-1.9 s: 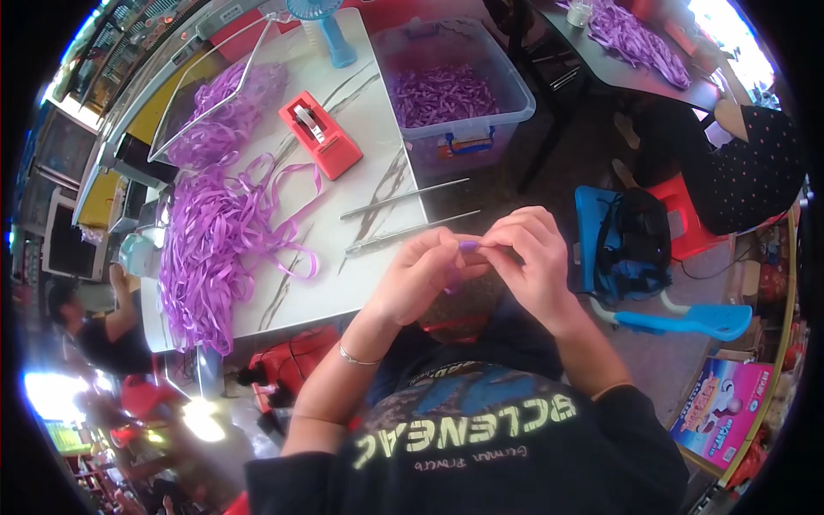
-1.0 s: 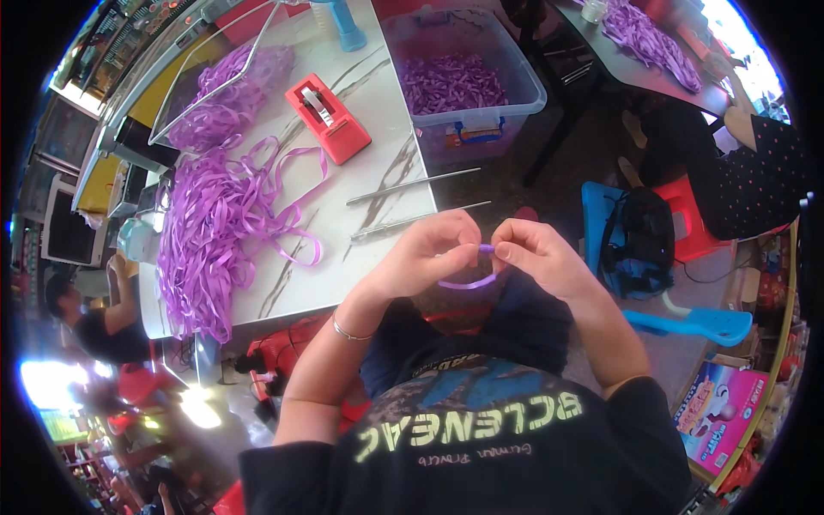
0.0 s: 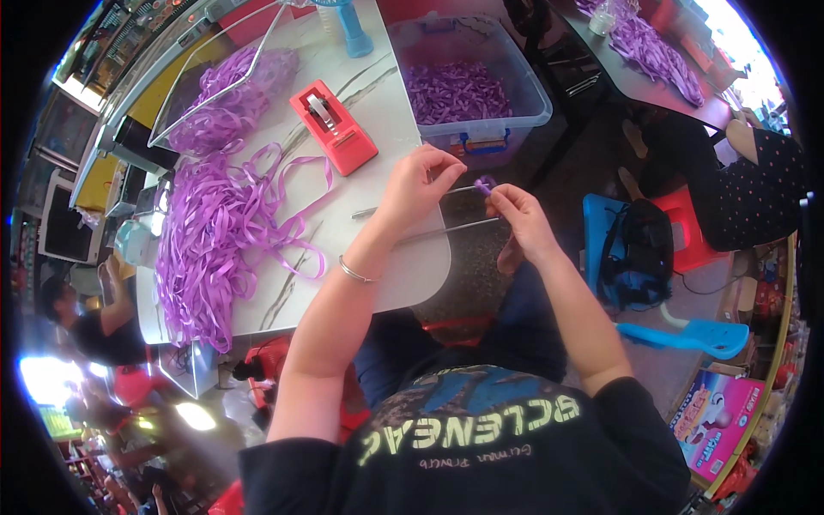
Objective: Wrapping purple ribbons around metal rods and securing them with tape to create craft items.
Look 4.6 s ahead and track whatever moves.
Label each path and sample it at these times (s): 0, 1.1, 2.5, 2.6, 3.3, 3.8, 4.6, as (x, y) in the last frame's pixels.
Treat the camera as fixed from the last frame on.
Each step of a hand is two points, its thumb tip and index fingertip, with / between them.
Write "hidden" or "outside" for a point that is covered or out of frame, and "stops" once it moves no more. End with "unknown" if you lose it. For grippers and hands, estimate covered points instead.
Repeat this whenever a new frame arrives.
purple ribbon: (484, 187) (479, 262) (492, 187) (494, 157) (468, 216) (480, 254) (475, 213)
left hand: (458, 169)/(458, 168) (461, 186)/(456, 182) (457, 184)/(453, 185) (457, 187)/(453, 186) (457, 186)/(454, 185) (458, 191)/(454, 189) (459, 184)/(454, 183)
right hand: (495, 193)/(487, 202) (486, 317)/(479, 319) (600, 131)/(526, 115) (555, 60)/(495, 57) (469, 208)/(466, 225) (512, 324)/(496, 312) (471, 194)/(465, 199)

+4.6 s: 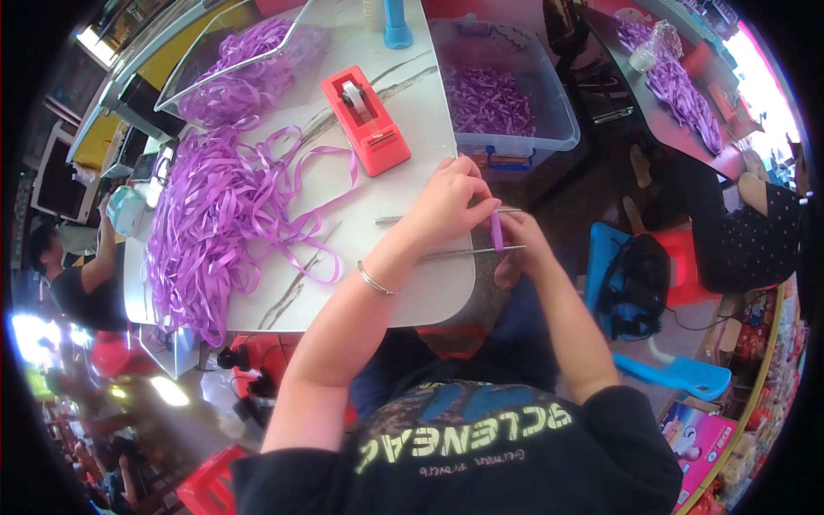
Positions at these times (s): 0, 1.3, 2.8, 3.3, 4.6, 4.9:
left hand: (489, 202)/(483, 200) (479, 249)/(496, 271) (489, 274)/(500, 253) (489, 276)/(499, 265) (487, 276)/(494, 264) (487, 279)/(502, 263)
right hand: (493, 210)/(485, 214) (497, 251)/(490, 260) (388, 151)/(390, 152) (391, 147)/(406, 148) (506, 218)/(521, 219) (498, 215)/(480, 214)

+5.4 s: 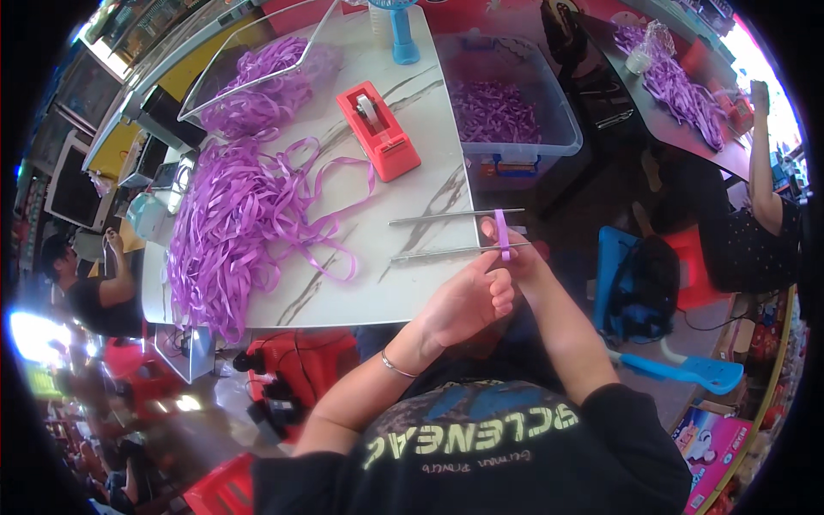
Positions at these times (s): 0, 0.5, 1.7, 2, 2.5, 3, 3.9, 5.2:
purple ribbon: (502, 234) (502, 233) (501, 234) (500, 234) (500, 221) (502, 234) (503, 234) (559, 278)
left hand: (493, 272)/(507, 260) (493, 272)/(502, 260) (492, 275)/(505, 258) (493, 274)/(505, 259) (495, 273)/(510, 254) (495, 273)/(510, 253) (493, 272)/(498, 264) (549, 283)/(563, 263)
right hand: (497, 224)/(486, 232) (503, 226)/(497, 233) (498, 229)/(491, 242) (494, 227)/(484, 242) (491, 224)/(516, 229) (509, 227)/(516, 230) (501, 219)/(480, 229) (564, 279)/(536, 248)

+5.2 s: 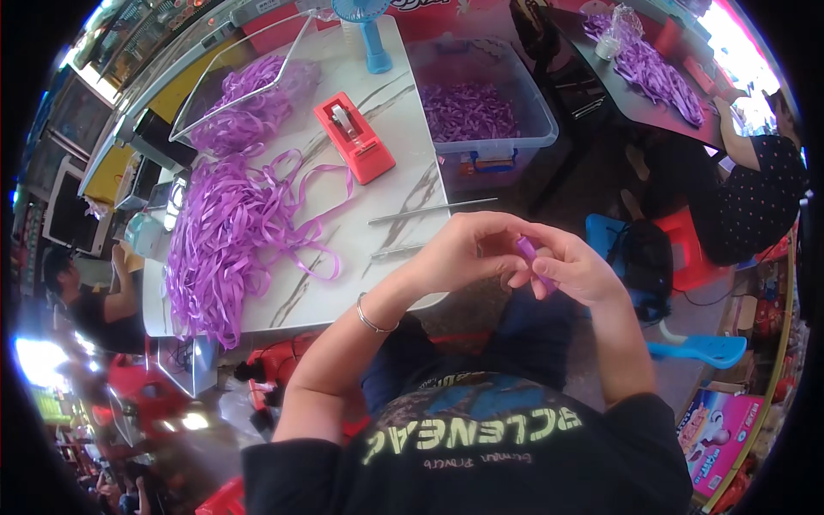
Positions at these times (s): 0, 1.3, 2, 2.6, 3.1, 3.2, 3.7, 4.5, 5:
purple ribbon: (346, 173) (346, 173) (346, 173) (346, 173) (346, 173) (346, 173) (340, 167) (357, 82) (496, 236)
left hand: (522, 265)/(535, 244) (494, 228)/(496, 223) (309, 277)/(304, 259) (371, 273)/(367, 266) (274, 235)/(271, 233) (288, 227)/(284, 227) (322, 211)/(320, 205) (281, 40)/(304, 41) (440, 192)/(443, 194)
right hand: (537, 259)/(509, 234) (498, 61)/(504, 55) (434, 291)/(431, 283) (426, 290)/(405, 257) (421, 283)/(406, 264) (421, 283)/(406, 263) (421, 281)/(408, 264) (446, 264)/(452, 207) (505, 271)/(488, 274)

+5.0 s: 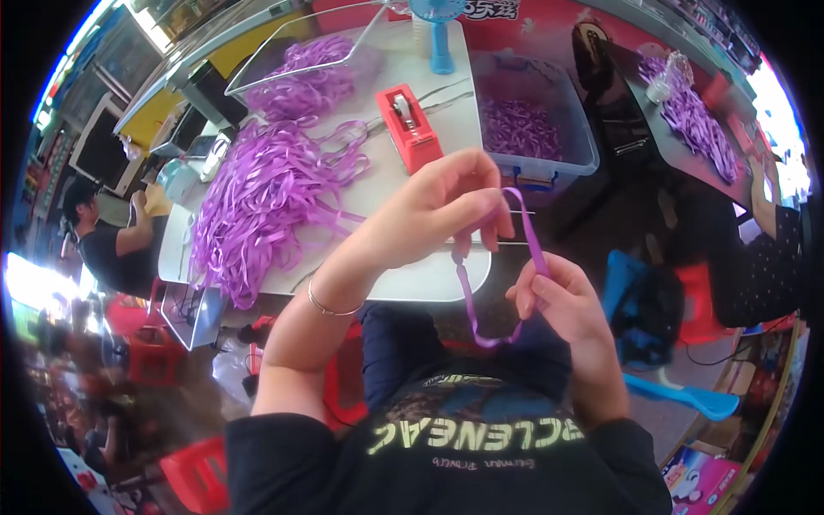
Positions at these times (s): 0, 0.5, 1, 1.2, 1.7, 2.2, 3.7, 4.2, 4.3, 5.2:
purple ribbon: (532, 245) (520, 240) (545, 244) (529, 288) (538, 312) (551, 295) (556, 274) (540, 263) (537, 244) (552, 263)
left hand: (493, 192)/(495, 195) (514, 201)/(522, 212) (508, 212)/(513, 217) (527, 251)/(529, 242) (551, 269)/(548, 277) (557, 273)/(556, 277) (571, 260)/(567, 263) (518, 202)/(526, 204) (502, 197)/(510, 202) (449, 243)/(448, 248)
right hand: (532, 279)/(516, 279) (517, 280)/(527, 256) (567, 254)/(565, 243) (554, 257)/(551, 251) (556, 261)/(554, 255) (566, 264)/(564, 256) (561, 277)/(552, 268) (558, 314)/(555, 316) (565, 317)/(564, 316) (620, 296)/(627, 282)

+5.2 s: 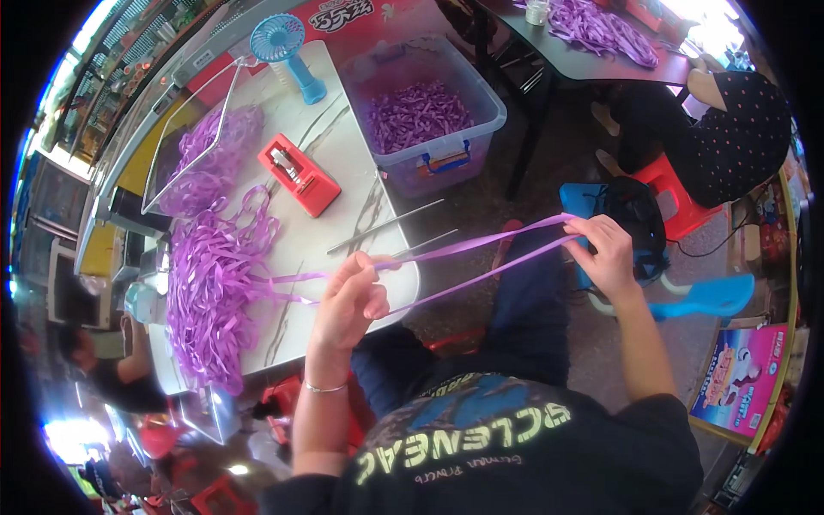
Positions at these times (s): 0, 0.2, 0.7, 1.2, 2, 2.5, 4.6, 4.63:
purple ribbon: (479, 242) (469, 247) (464, 249) (456, 275) (449, 229) (431, 228) (455, 297) (464, 297)
left hand: (367, 268)/(368, 274) (365, 269)/(364, 276) (375, 257)/(381, 264) (441, 270)/(439, 275) (440, 243)/(446, 246) (285, 216)/(295, 216) (203, 317)/(210, 326) (226, 309)/(231, 317)
right hand: (572, 239)/(573, 223) (560, 252)/(566, 229) (542, 243)/(539, 242) (463, 281)/(466, 256) (454, 274)/(452, 248) (528, 239)/(529, 247) (612, 154)/(603, 137) (604, 158)/(594, 141)

